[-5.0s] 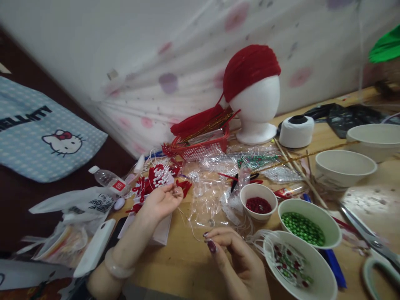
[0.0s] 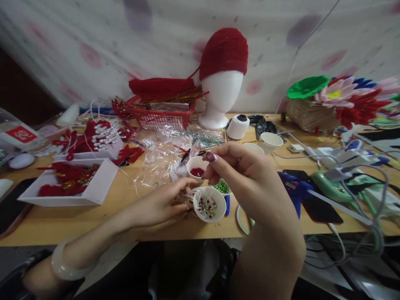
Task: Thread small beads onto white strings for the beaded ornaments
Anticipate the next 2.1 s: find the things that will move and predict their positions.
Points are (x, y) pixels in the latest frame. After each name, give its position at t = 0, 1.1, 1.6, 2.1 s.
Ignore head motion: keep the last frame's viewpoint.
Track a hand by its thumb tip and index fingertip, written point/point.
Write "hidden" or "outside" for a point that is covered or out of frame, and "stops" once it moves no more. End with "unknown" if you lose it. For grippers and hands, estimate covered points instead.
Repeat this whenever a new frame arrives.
bunch of beaded white strings: (200, 203) (220, 181) (200, 145) (189, 134)
left hand: (193, 207)/(202, 186) (238, 163)/(224, 189) (191, 109)/(218, 127) (167, 86)/(202, 104)
right hand: (208, 154)/(204, 163) (232, 135)/(199, 139) unknown

